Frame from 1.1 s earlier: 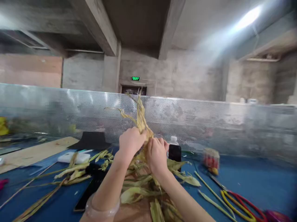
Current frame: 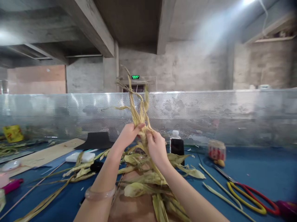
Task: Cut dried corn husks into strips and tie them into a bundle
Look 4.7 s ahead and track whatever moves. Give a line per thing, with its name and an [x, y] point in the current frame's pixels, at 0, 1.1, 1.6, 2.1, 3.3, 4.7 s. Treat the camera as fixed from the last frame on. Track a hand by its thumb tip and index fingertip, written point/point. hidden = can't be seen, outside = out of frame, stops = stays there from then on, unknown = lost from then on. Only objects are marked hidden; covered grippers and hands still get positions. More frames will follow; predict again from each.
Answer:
dried corn husk stalk: [144, 134] [139, 140] [130, 144] [132, 142] [153, 136] [146, 142]
short corn husk strip: [147, 102] [160, 130] [172, 122] [187, 113] hidden hidden
curled dark-tipped husk leaf: hidden hidden hidden hidden [164, 106] [158, 110]
left hand: [145, 124]/[143, 133] [137, 124]/[138, 136] [130, 127]/[128, 139] [132, 128]/[131, 138] [152, 130]/[149, 139] [146, 125]/[144, 133]
right hand: [148, 131]/[147, 140] [167, 131]/[166, 131] unknown

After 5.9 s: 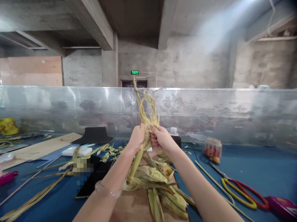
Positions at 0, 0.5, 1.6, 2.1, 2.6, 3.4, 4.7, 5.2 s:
dried corn husk stalk: [146, 137] [146, 135] [145, 136] [145, 137] [150, 136] [146, 136] [106, 127] [115, 126]
curled dark-tipped husk leaf: [153, 107] [167, 105] [167, 105] [178, 104] [152, 106] [191, 98] [182, 103] [170, 113]
long tapered husk leaf: hidden hidden hidden hidden hidden [141, 105] [80, 117] [86, 111]
left hand: [144, 123]/[147, 132] [148, 121]/[147, 133] [148, 120]/[150, 128] [149, 125]/[149, 130] [150, 120]/[152, 130] [150, 123]/[150, 127] [97, 119]/[99, 122] [106, 118]/[107, 119]
right hand: [149, 124]/[155, 132] [152, 122]/[156, 133] [150, 122]/[154, 133] [151, 121]/[156, 133] [153, 123]/[157, 133] [155, 115]/[161, 129] [163, 125]/[169, 136] [152, 134]/[158, 144]

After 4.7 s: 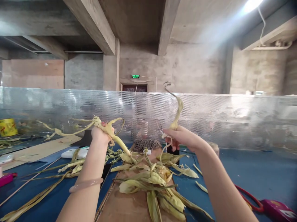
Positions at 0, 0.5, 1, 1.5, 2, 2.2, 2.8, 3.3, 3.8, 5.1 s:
dried corn husk stalk: [108, 129] [116, 129] [128, 133] [138, 137] [140, 138] [138, 137] [141, 136] [135, 139] [131, 137] [139, 141]
curled dark-tipped husk leaf: [180, 109] [169, 117] [154, 134] hidden hidden hidden hidden hidden hidden hidden
small thin husk sliver: hidden hidden hidden hidden [151, 124] [150, 125] [153, 127] [157, 129] [160, 132] hidden
long tapered husk leaf: [84, 120] [90, 114] [127, 100] [142, 103] [141, 106] [136, 106] [143, 103] [130, 110] [129, 105] [157, 116]
left hand: [100, 122]/[101, 125] [108, 121]/[109, 122] [131, 118]/[132, 124] [142, 125]/[145, 128] [142, 125]/[143, 132] [138, 123]/[140, 130] [141, 121]/[141, 131] [137, 126]/[136, 132] [131, 120]/[133, 127] [146, 125]/[139, 135]
right hand: [162, 129]/[168, 139] [151, 137]/[157, 147] [148, 155]/[159, 156] [146, 130]/[150, 138] [144, 131]/[152, 139] [142, 132]/[151, 139] [141, 132]/[147, 142] [144, 129]/[145, 140] [148, 148]/[153, 156] [153, 126]/[154, 130]

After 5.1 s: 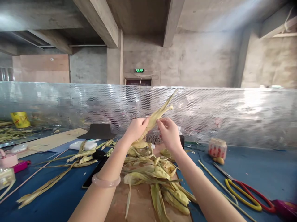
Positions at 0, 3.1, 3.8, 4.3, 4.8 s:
dried corn husk stalk: [143, 134] [153, 134] [151, 135] [150, 133] [148, 135]
long tapered husk leaf: [162, 109] [147, 92] [161, 83] [174, 78] [152, 88]
left hand: [150, 119]/[143, 128] [151, 121]/[154, 127] unknown
right hand: [158, 120]/[158, 124] [159, 122]/[159, 131] [160, 120]/[159, 130] [159, 118]/[159, 129] [154, 119]/[158, 128]

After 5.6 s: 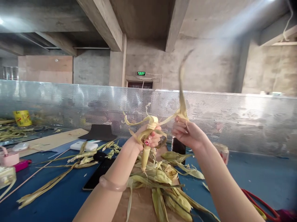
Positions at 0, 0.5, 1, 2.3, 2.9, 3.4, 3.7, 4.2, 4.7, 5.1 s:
dried corn husk stalk: [148, 134] [133, 128] [122, 126] [134, 129] [143, 135] [144, 133] [145, 133] [141, 129] [116, 120] [119, 118]
long tapered husk leaf: [182, 96] [197, 118] [276, 139] [152, 186] stops
long narrow husk strip: hidden hidden [147, 111] [162, 122] [178, 116] [192, 112] [199, 115] [208, 111] [146, 125] [140, 151]
left hand: [161, 125]/[150, 133] [143, 116]/[132, 125] [129, 112]/[120, 121] [144, 115]/[137, 133] [153, 120]/[149, 133] unknown
right hand: [175, 120]/[181, 121] [207, 119]/[216, 125] [251, 117]/[256, 130] [152, 136]/[148, 137] [152, 124]/[152, 140] [156, 122]/[156, 135] [157, 123]/[157, 136] [173, 114]/[172, 124] [153, 153]/[158, 161] [164, 163]/[171, 168]

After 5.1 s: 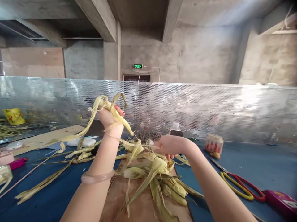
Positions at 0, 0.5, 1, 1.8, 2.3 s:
dried corn husk stalk: [114, 112] [112, 112] [135, 120] [147, 126] [149, 131]
left hand: [103, 102]/[112, 107] [104, 98]/[114, 107] [130, 106]/[130, 121] [152, 113]/[146, 129] [160, 125]/[156, 132]

